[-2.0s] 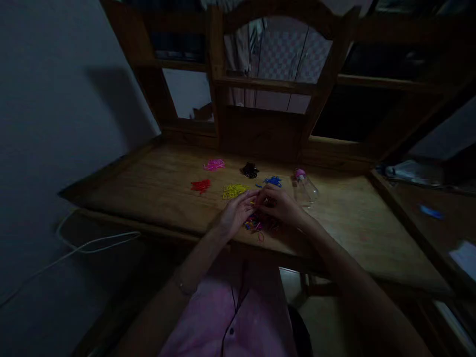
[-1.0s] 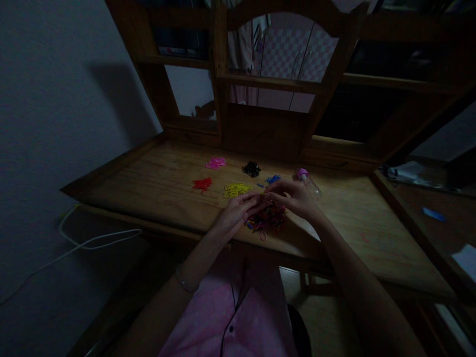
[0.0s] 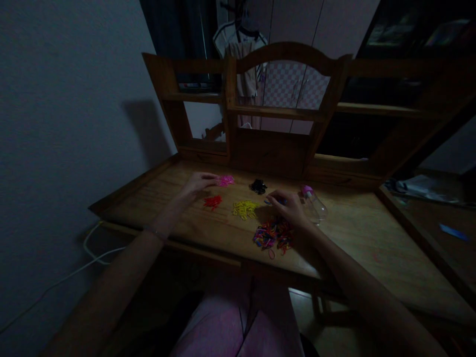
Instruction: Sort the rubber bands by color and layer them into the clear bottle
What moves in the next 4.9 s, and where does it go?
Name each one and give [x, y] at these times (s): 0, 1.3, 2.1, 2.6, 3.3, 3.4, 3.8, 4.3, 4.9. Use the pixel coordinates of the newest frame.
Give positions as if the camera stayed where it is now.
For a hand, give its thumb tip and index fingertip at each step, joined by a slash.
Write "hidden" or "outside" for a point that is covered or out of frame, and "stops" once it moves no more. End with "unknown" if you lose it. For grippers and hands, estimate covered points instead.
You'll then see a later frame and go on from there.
left hand: [221, 181]/[221, 178] [241, 199]/[243, 197] [253, 248]/[265, 246] [250, 238]/[257, 237] [267, 244]/[270, 235] [268, 241]/[272, 234] [266, 228]/[268, 228] [261, 225]/[260, 226] [260, 225]/[260, 226]
right hand: [270, 197]/[268, 199] [285, 189]/[281, 192] [281, 191]/[278, 194] [283, 189]/[280, 192] [285, 189]/[282, 191] [286, 188]/[282, 191] [288, 217]/[283, 213] [285, 224]/[280, 220] [283, 228]/[276, 218]

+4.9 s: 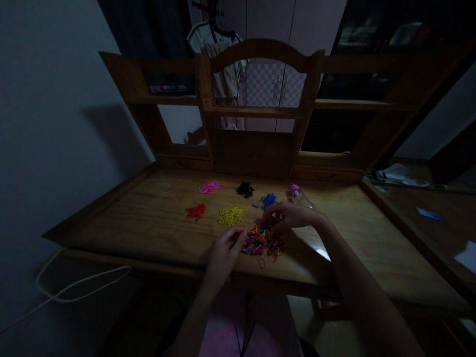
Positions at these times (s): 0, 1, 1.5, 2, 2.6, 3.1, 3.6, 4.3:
red rubber band: hidden hidden hidden [253, 220] [254, 225] [192, 210] hidden hidden
left hand: [247, 233]/[248, 234] [247, 232]/[249, 231] [253, 228]/[263, 221] [252, 228]/[258, 221] [257, 230]/[256, 222] [190, 212]/[191, 207] [270, 245]/[278, 242] [266, 239]/[268, 240]
right hand: [272, 233]/[264, 223] [268, 221]/[268, 220] [268, 221]/[268, 219] [268, 221]/[268, 219] [269, 223]/[267, 221] stops

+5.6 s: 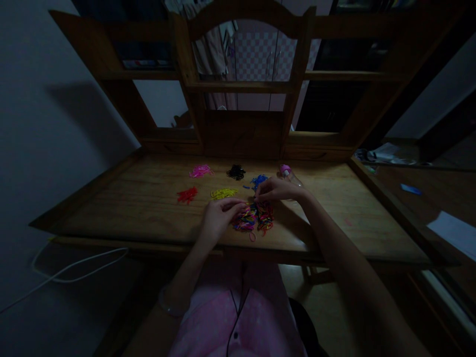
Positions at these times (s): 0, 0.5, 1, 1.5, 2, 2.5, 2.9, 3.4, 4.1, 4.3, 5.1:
red rubber band: [245, 204] [188, 193] hidden hidden hidden hidden hidden hidden hidden hidden hidden
red rubber band: hidden hidden hidden hidden [258, 215] [256, 215] [199, 195] hidden hidden hidden hidden
black rubber band: [254, 200] [254, 200] [253, 201] [254, 201] [254, 200] [255, 200] [254, 198] [255, 199] [252, 196] [251, 194] [239, 172]
left hand: [247, 204]/[246, 203] [187, 194]/[187, 192] [269, 233]/[268, 222] [260, 226]/[263, 221] [255, 224]/[264, 213] [253, 219]/[259, 215] [200, 199]/[201, 196] [239, 231]/[241, 232] [241, 226]/[246, 225] [239, 224]/[244, 222] [236, 212]/[235, 211]
right hand: [257, 202]/[257, 201] [258, 202]/[257, 201] [258, 202]/[257, 202] [258, 201]/[257, 201] [258, 201]/[257, 201] [258, 201]/[257, 200] [258, 201]/[258, 201] [258, 200]/[257, 200] [257, 196]/[255, 197] [257, 192]/[255, 195] [243, 173]/[243, 172]

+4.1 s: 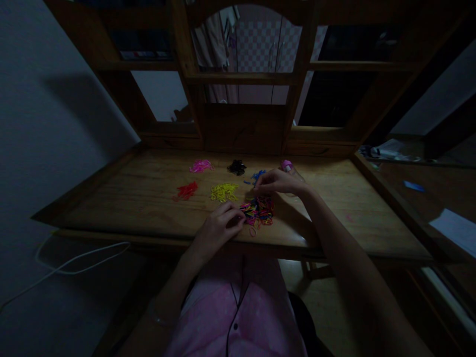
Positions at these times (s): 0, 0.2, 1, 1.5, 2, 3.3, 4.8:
black rubber band: [253, 191] [252, 189] [240, 167] hidden hidden hidden hidden
left hand: [241, 221]/[246, 220] [239, 219]/[244, 217] [236, 207]/[235, 207] [235, 209]/[236, 205] [237, 210]/[237, 207] [230, 210]/[232, 205] [205, 167]/[204, 167]
right hand: [257, 191]/[256, 193] [257, 188]/[255, 190] [244, 168]/[244, 168] [231, 193]/[239, 195] [232, 197]/[237, 200] [260, 179]/[259, 180] [252, 186]/[251, 189]

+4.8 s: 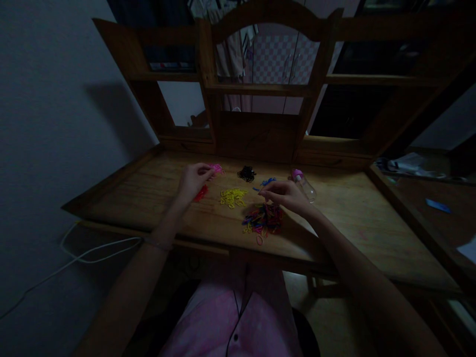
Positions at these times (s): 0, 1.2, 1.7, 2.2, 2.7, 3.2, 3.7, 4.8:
yellow rubber band: hidden hidden hidden [255, 212] [259, 207] [257, 208] [240, 195] hidden
left hand: [217, 172]/[215, 172] [207, 193]/[208, 194] [247, 227]/[251, 222] stops
right hand: [262, 194]/[261, 197] [273, 193]/[270, 194] [264, 210]/[257, 202] [262, 216]/[255, 214] [264, 206]/[263, 206] [265, 206]/[263, 206] [240, 196]/[242, 195] [257, 226]/[255, 221]

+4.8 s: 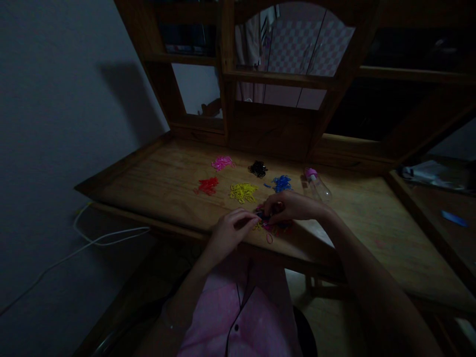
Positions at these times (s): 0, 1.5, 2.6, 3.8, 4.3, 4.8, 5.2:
pink rubber band: hidden [262, 209] [253, 213] [223, 161] hidden hidden hidden
yellow rubber band: hidden [262, 212] [264, 208] [274, 183] [273, 184] [273, 184] [276, 181]
left hand: [258, 220]/[260, 221] [269, 220]/[265, 199] [256, 216]/[251, 213] [227, 161]/[228, 159] [255, 222]/[257, 219] [252, 220]/[258, 217] [251, 224]/[254, 223]
right hand: [269, 224]/[267, 218] [265, 210]/[262, 199] [268, 207]/[267, 199] [280, 181]/[280, 178] [278, 182]/[279, 179] [278, 183]/[279, 180] [282, 178]/[282, 176]

